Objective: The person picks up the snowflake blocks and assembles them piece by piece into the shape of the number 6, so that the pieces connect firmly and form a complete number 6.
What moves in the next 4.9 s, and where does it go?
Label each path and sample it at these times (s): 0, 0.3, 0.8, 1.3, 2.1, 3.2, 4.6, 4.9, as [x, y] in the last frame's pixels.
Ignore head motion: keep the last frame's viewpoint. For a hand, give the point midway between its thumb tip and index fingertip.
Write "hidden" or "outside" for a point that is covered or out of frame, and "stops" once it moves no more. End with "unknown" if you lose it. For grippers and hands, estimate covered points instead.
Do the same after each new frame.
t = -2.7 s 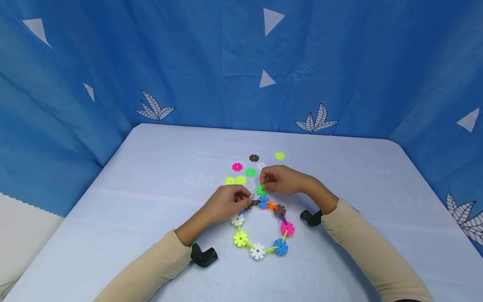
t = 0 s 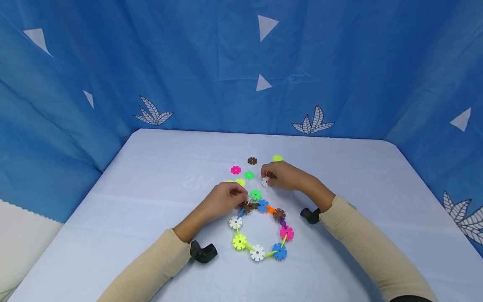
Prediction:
white snowflake block: [266, 181] [265, 187] [260, 187] [259, 190] [259, 191] [261, 191] [257, 193] [256, 194]
neon yellow snowflake block: [278, 158] [278, 158] [278, 158] [278, 158] [278, 158] [268, 179] [262, 187] [261, 188]
left hand: [247, 199] [247, 194] [249, 194] [251, 196] [251, 196] [256, 195] stops
right hand: [265, 183] [266, 189] [262, 190] [259, 193] [268, 175] [269, 177] [261, 186] [260, 186]

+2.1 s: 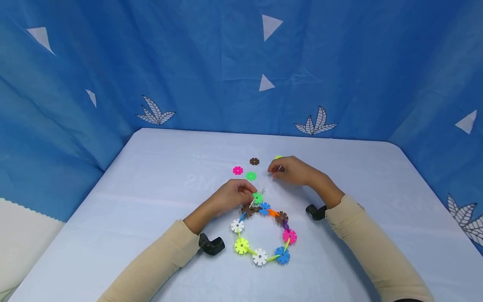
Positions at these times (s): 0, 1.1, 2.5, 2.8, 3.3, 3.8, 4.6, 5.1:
neon yellow snowflake block: [278, 157] [271, 180] [264, 187] stops
brown snowflake block: [254, 161] [254, 161] [254, 161] [254, 161] [254, 161] [258, 165] [274, 186] [269, 186]
left hand: [254, 197] [259, 196] [259, 198] [258, 198] [259, 196] [258, 194] [259, 188] [258, 190]
right hand: [270, 175] [271, 178] [263, 187] [263, 187] [257, 166] [257, 168] [276, 187] [270, 189]

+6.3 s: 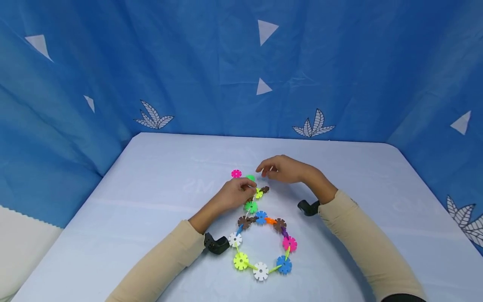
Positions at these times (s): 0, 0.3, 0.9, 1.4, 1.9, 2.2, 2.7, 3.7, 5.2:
green snowflake block: [251, 207] [251, 208] [252, 207] [251, 207] [251, 210] [251, 210] [250, 211] [250, 211] [250, 218]
brown snowflake block: [265, 190] [266, 190] [266, 190] [265, 191] [263, 191] [263, 192] [263, 192] [262, 193] [257, 196]
green snowflake block: [251, 178] [248, 177] [272, 182] [273, 188] [269, 190] [269, 190] [269, 191] [269, 191] [262, 192]
pink snowflake block: [236, 174] [236, 174] [236, 174] [236, 174] [236, 174] [236, 174] [236, 174] [252, 182] [269, 199]
left hand: [257, 190] [258, 191] [260, 193] [257, 191] [257, 194] [258, 195] [256, 193] [249, 198] [255, 199]
right hand: [260, 177] [246, 178] [273, 184] [274, 186] [271, 189] [269, 190] [270, 187] [255, 180] [273, 195]

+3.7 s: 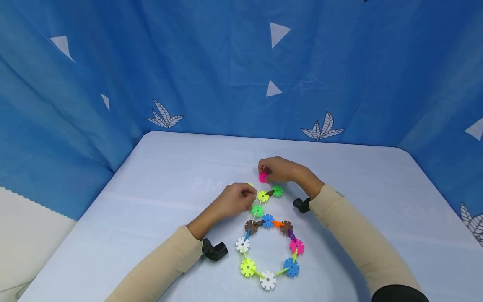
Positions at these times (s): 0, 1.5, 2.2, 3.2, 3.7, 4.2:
pink snowflake block: [263, 177] [279, 191] stops
neon yellow snowflake block: [251, 185] [251, 185] [251, 185] [246, 185] [271, 176] [287, 193]
right hand: [263, 180] [281, 195] [277, 196] [247, 188] [273, 176] [289, 193]

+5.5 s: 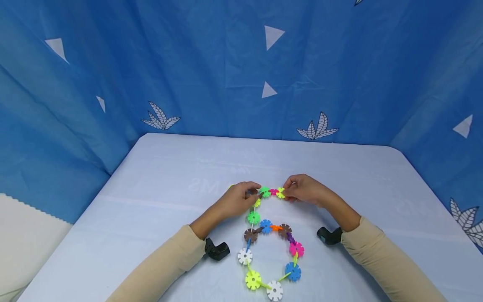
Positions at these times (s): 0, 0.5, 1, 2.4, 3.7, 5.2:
neon yellow snowflake block: [232, 186] [232, 186] [234, 186] [305, 191] [291, 192] [285, 191]
right hand: [283, 193] [248, 180] [232, 189] [304, 194] [293, 195] [285, 195]

